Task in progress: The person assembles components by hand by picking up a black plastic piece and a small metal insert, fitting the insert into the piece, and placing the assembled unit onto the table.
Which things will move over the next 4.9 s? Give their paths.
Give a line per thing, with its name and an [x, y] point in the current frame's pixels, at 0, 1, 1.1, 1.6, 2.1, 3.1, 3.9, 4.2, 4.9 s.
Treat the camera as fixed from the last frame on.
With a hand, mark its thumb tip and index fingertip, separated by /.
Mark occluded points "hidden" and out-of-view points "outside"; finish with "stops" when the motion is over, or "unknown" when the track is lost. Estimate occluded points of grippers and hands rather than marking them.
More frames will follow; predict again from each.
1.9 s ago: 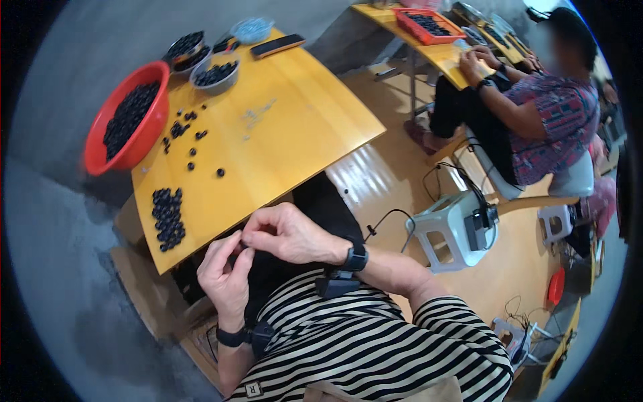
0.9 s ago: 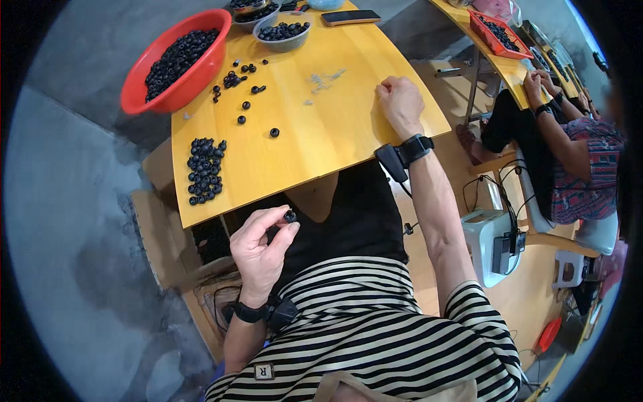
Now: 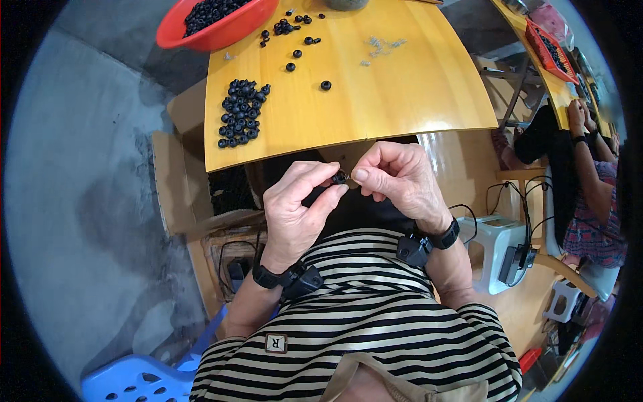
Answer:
round black plastic piece: [340, 178] [342, 184] [342, 183] [330, 178] [319, 172] [325, 174] stops
left hand: [340, 187]/[336, 164] [346, 197]/[342, 173] [346, 196]/[340, 173] [337, 183]/[332, 164] [324, 184]/[317, 164] [329, 186]/[322, 167] stops
right hand: [356, 171]/[359, 178] [354, 161]/[350, 183] [354, 160]/[348, 186] [327, 165]/[335, 185] [370, 90]/[369, 88] [388, 66]/[386, 67] [371, 48]/[366, 41] [393, 51]/[389, 44] [332, 87]/[333, 76]

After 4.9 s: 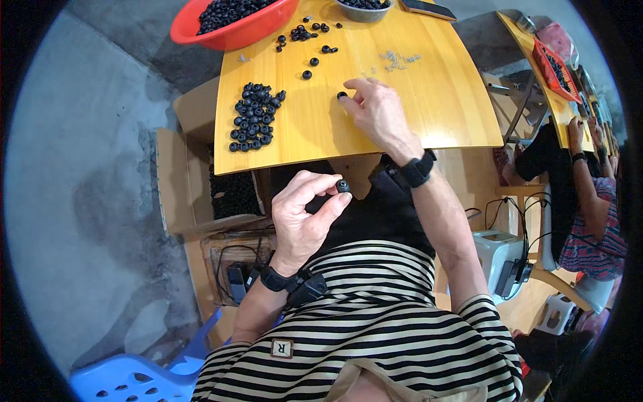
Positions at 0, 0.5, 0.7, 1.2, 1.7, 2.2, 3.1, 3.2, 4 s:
round black plastic piece: [343, 186] [354, 188] [343, 187] [337, 184] [324, 178] [326, 163] [368, 146] [367, 145] [360, 131]
round black plastic piece: [343, 96] [365, 100] [347, 92] [331, 85] stops
small black plastic plunger: [334, 50] [334, 50] [334, 50] [334, 50] [334, 50] [347, 69] [377, 117] [375, 117] [374, 105]
left hand: [345, 199]/[340, 177] [351, 199]/[349, 180] [344, 199]/[341, 178] [337, 196]/[333, 176] [327, 190]/[320, 170] [328, 176]/[322, 152] [368, 160]/[369, 133] [367, 159]/[368, 132] [362, 144]/[357, 120]
right hand: [348, 98]/[349, 87] [363, 103]/[366, 97] [347, 95]/[349, 86] [385, 98]/[385, 99] [354, 56]/[353, 52] [346, 65]/[346, 64] [380, 133]/[377, 122] [380, 133]/[376, 121] [376, 122]/[374, 111]

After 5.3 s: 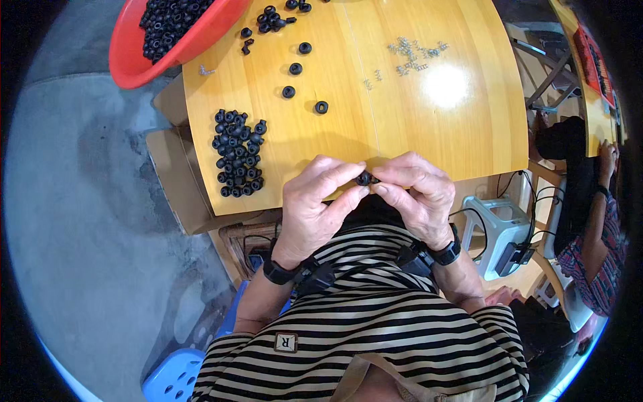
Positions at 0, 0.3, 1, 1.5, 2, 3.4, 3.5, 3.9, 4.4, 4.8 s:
round black plastic piece: [364, 179] [367, 182] [369, 180] [374, 197] hidden hidden hidden hidden hidden [352, 185]
left hand: [363, 191]/[361, 166] [364, 194]/[365, 169] [368, 190]/[366, 167] [375, 206]/[374, 180] [372, 212]/[377, 194] [372, 230]/[374, 212] [371, 226]/[372, 208] [367, 219]/[362, 199] [359, 200]/[357, 180] [358, 193]/[352, 173]
right hand: [376, 189]/[376, 175] [378, 194]/[375, 177] [380, 183]/[378, 169] [373, 198]/[381, 201] [360, 216]/[369, 211] [359, 234]/[352, 224] [355, 228]/[350, 220] [346, 217]/[342, 211] [353, 190]/[358, 198] [367, 189]/[367, 177]

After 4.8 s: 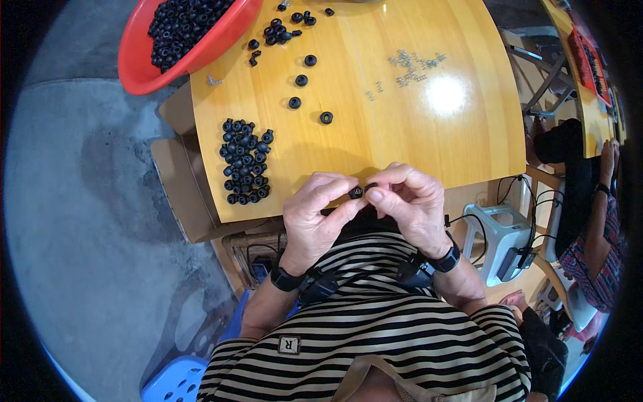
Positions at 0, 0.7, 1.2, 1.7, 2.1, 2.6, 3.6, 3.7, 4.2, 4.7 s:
left hand: [361, 200]/[356, 180] [364, 203]/[356, 180] [363, 204]/[356, 180] [365, 202]/[359, 179] [361, 202]/[359, 179] [362, 204]/[362, 183] [374, 215]/[374, 190] [374, 216]/[375, 195] [377, 223]/[377, 202] [371, 218]/[370, 199]
right hand: [370, 195]/[370, 184] [376, 193]/[367, 177] [379, 196]/[374, 180] [374, 198]/[373, 185] [374, 201]/[371, 189] [375, 203]/[373, 191] [366, 205]/[379, 204] [364, 209]/[377, 209] [362, 223]/[357, 216] [351, 212]/[352, 207]

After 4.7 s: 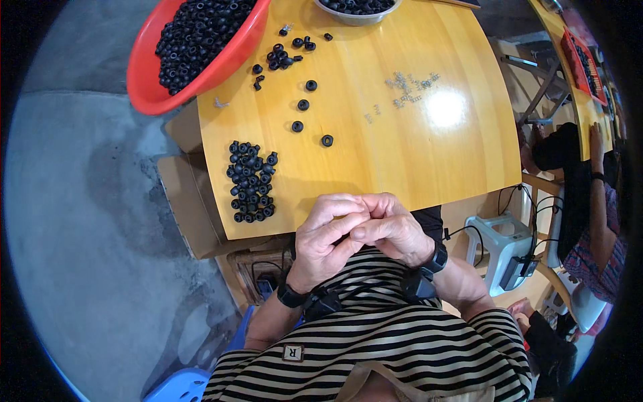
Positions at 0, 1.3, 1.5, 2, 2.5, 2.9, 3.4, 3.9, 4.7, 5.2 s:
pile of assembled black pieces: [252, 181] [252, 181] [252, 181] [249, 171] [248, 163] [248, 163] [239, 149] [210, 159] hidden hidden
left hand: [370, 234]/[368, 217] [244, 193]/[228, 176] [276, 196]/[233, 177] [281, 182]/[248, 165] [236, 190]/[219, 176] [230, 189]/[213, 173] [278, 158]/[271, 135] [225, 188]/[218, 172] [226, 187]/[204, 167] [296, 185]/[280, 159]
right hand: [350, 229]/[352, 224] [391, 170]/[391, 174] [390, 169]/[390, 172] [399, 156]/[397, 157] [402, 157]/[399, 159] [398, 161]/[396, 165] [392, 168]/[391, 173] [390, 173]/[391, 179] [391, 175]/[391, 179] [375, 164]/[372, 153]

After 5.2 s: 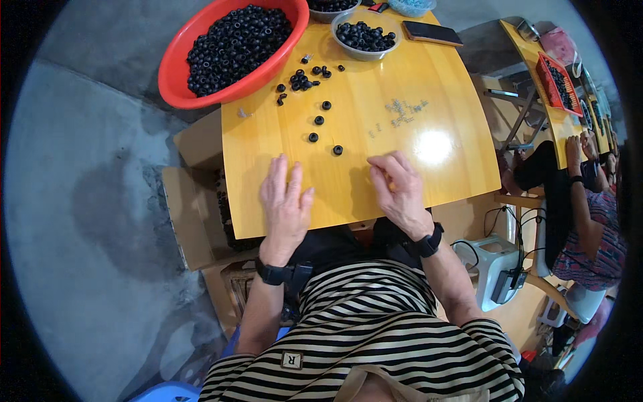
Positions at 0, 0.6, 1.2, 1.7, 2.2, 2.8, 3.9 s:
bunch of loose black plastic parts: [301, 81] [301, 81] [291, 89] [291, 87] [317, 115] [327, 146] hidden
left hand: [305, 191]/[293, 166] [310, 188]/[294, 167] [310, 193]/[295, 170] [315, 195]/[302, 171] [317, 196]/[305, 173] [317, 196]/[302, 169] [301, 194]/[289, 171]
right hand: [376, 171]/[374, 162] [352, 116]/[344, 96] [292, 94]/[293, 77] [281, 106]/[283, 94] [313, 129]/[311, 117] [308, 103]/[305, 76] [305, 145]/[312, 132]

